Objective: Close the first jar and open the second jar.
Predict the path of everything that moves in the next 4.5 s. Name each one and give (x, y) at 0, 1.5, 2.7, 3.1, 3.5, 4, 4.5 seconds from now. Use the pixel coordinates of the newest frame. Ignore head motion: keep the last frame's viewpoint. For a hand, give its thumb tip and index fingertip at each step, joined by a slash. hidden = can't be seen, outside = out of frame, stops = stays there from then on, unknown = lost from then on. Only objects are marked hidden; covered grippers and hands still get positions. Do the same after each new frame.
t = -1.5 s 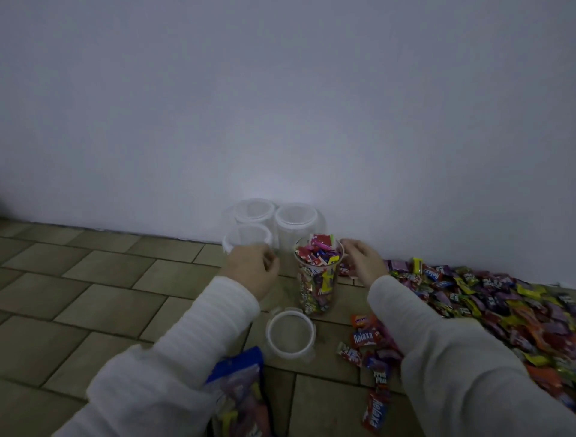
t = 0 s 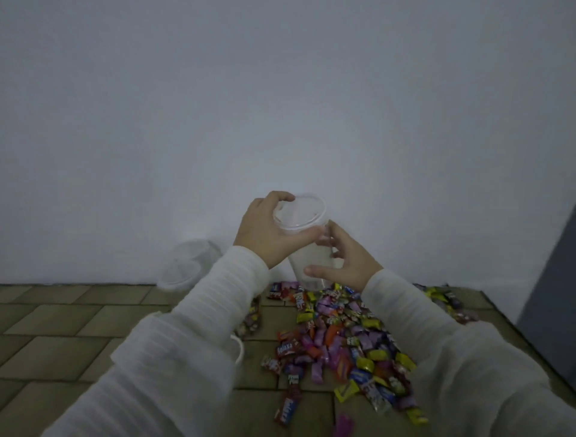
transparent plastic jar: (309, 252) outside hidden outside outside outside outside
clear round jar lid: (301, 212) (393, 409) hidden (407, 424) (401, 414) (418, 435) outside
left hand: (322, 230)/(299, 199) (376, 368)/(367, 372) unknown
right hand: (302, 269)/(312, 224) outside/(385, 404) unknown

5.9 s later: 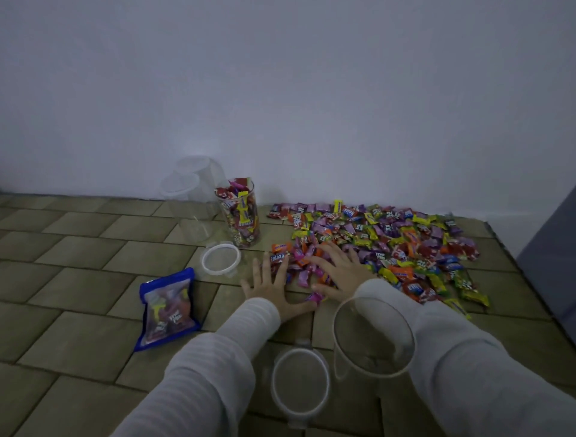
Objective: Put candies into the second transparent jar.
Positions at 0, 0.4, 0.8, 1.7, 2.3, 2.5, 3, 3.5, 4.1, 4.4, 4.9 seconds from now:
handful of purple and red candies: hidden (295, 269) (299, 257) (303, 228) (326, 227) (338, 246) (340, 239) (345, 251) (351, 345) stops
handful of mostly orange candies: hidden hidden (321, 256) (364, 214) (401, 232) (405, 256) (392, 227) (391, 229) (390, 230) (388, 231) (382, 240)
left hand: (316, 302)/(286, 255) (312, 281)/(293, 243) (309, 261)/(300, 245) (311, 220)/(303, 224) (345, 213)/(354, 236) (359, 238)/(349, 239) (367, 228)/(351, 226) (373, 256)/(362, 242) (344, 249)/(352, 240) (322, 248)/(374, 281) (324, 247)/(373, 280)
right hand: (310, 284)/(306, 257) (301, 270)/(293, 238) (305, 254)/(306, 243) (349, 208)/(349, 213) (406, 211)/(390, 243) (419, 240)/(398, 270) (403, 201)/(390, 213) (403, 204)/(389, 223) (399, 203)/(383, 222) (398, 199)/(385, 215) (376, 222)/(372, 228)

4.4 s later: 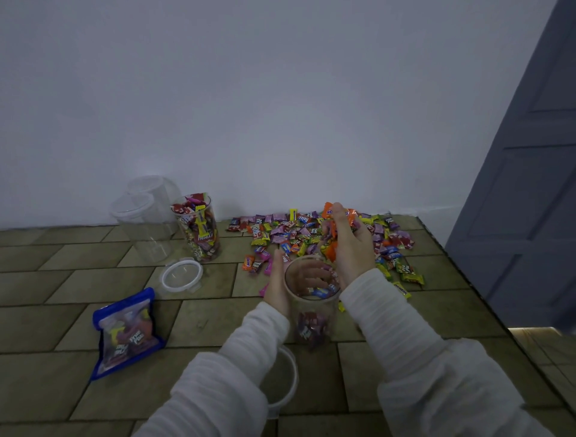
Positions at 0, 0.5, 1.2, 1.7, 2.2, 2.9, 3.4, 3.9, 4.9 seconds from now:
handful of mostly orange candies: (334, 227) (329, 235) (312, 328) stops
handful of yellow and orange candies: hidden hidden hidden hidden hidden (273, 266) (275, 249) (277, 195) (297, 227)
handful of red and blue candies: hidden hidden hidden hidden hidden (308, 253) (310, 225) (327, 184) (328, 207)
left hand: (279, 248)/(327, 271) (281, 247)/(325, 270) (285, 247)/(325, 267) (292, 282)/(280, 260) (288, 276)/(280, 258) (281, 273)/(273, 265) (275, 251)/(275, 250) (276, 198)/(290, 207) (298, 233)/(304, 236)
right hand: (334, 195)/(330, 213) (321, 217)/(317, 222) (313, 250)/(302, 243) (315, 257)/(313, 254) (295, 275)/(293, 256) (301, 254)/(311, 259) (312, 228)/(317, 238) (333, 187)/(337, 212) (336, 206)/(336, 237)

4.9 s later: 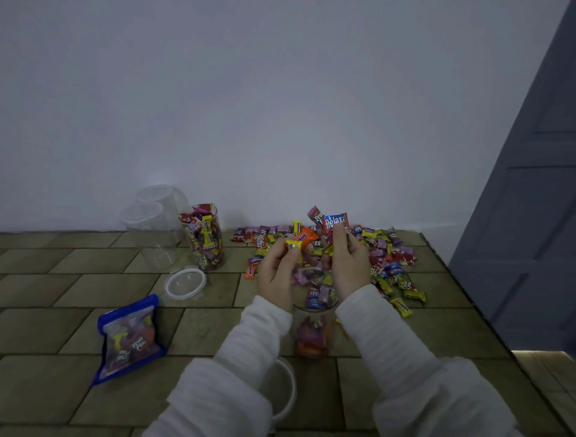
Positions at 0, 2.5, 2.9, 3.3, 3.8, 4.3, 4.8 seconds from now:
transparent plastic jar: (314, 317) (305, 308) (303, 304) stops
handful of yellow and orange candies: (300, 241) (301, 325) hidden hidden hidden hidden hidden
handful of red and blue candies: (330, 223) (297, 318) hidden hidden hidden hidden hidden
handful of orange and blue candies: hidden hidden hidden hidden (363, 316) (360, 296) (365, 297)
left hand: (300, 246)/(306, 249) (282, 260)/(304, 274) (269, 257)/(288, 264) (374, 270)/(370, 242) (395, 327)/(372, 294) (373, 298)/(362, 290) (370, 294)/(365, 295)
right hand: (338, 221)/(337, 252) (291, 265)/(284, 267) (325, 259)/(319, 258) (374, 286)/(370, 279) (378, 303)/(386, 276) (377, 299)/(375, 289) (385, 291)/(383, 291)

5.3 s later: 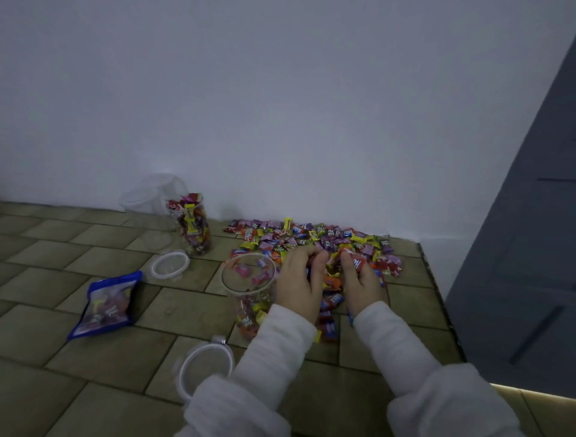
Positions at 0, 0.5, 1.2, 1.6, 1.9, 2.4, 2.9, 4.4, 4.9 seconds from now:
handful of orange and blue candies: (311, 262) (209, 238) (231, 243) (254, 308) (254, 308) hidden hidden hidden hidden
handful of red and yellow candies: (349, 262) (284, 216) (278, 223) (279, 223) (278, 224) (264, 237) (253, 293) stops
left hand: (324, 251)/(321, 252) (218, 220)/(229, 227) (245, 244)/(240, 235) (244, 238)/(242, 242) (217, 254)/(252, 256) (231, 270)/(249, 267) (239, 270)/(247, 265) (241, 252)/(241, 252) (260, 255)/(246, 242)
right hand: (341, 252)/(336, 268) (285, 200)/(277, 210) (276, 203)/(267, 223) (279, 208)/(272, 225) (278, 208)/(272, 224) (246, 227)/(249, 229) (242, 243)/(239, 242) (254, 228)/(252, 229) (230, 229)/(225, 222)

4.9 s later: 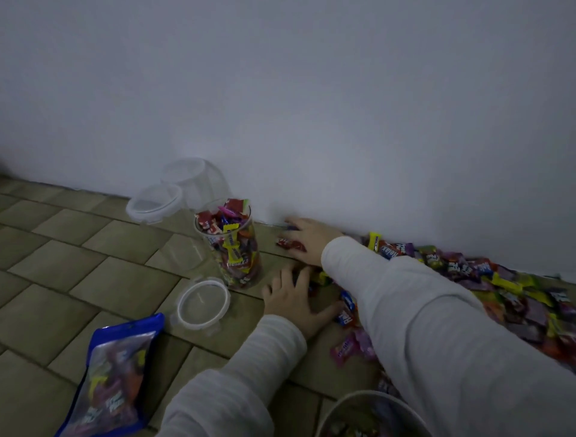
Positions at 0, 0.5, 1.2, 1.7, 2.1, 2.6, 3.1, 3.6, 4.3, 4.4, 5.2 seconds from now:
handful of pink and green candies: (315, 280) (315, 289) (311, 305) (289, 311) (309, 358) (340, 426) (346, 417) outside hidden hidden hidden
handful of red and orange candies: (292, 241) (316, 253) (362, 261) (423, 276) (482, 323) (444, 393) (435, 394) (420, 379) (413, 361) (412, 365) outside
left hand: (341, 305)/(311, 268) (326, 285)/(315, 278) (327, 294)/(318, 303) (297, 264)/(301, 320) (272, 281)/(303, 338) (298, 358)/(341, 387) (330, 375)/(360, 390) (298, 378)/(367, 397) (298, 378)/(357, 387) (295, 377)/(359, 392) (308, 368)/(372, 416)
right hand: (286, 246)/(279, 231) (306, 254)/(309, 243) (347, 258)/(358, 268) (425, 218)/(413, 253) (511, 244)/(489, 274) (512, 324)/(473, 366) (499, 334)/(467, 375) (482, 330)/(443, 360) (390, 343)/(398, 376) (389, 347)/(417, 397) (396, 425)/(393, 397)

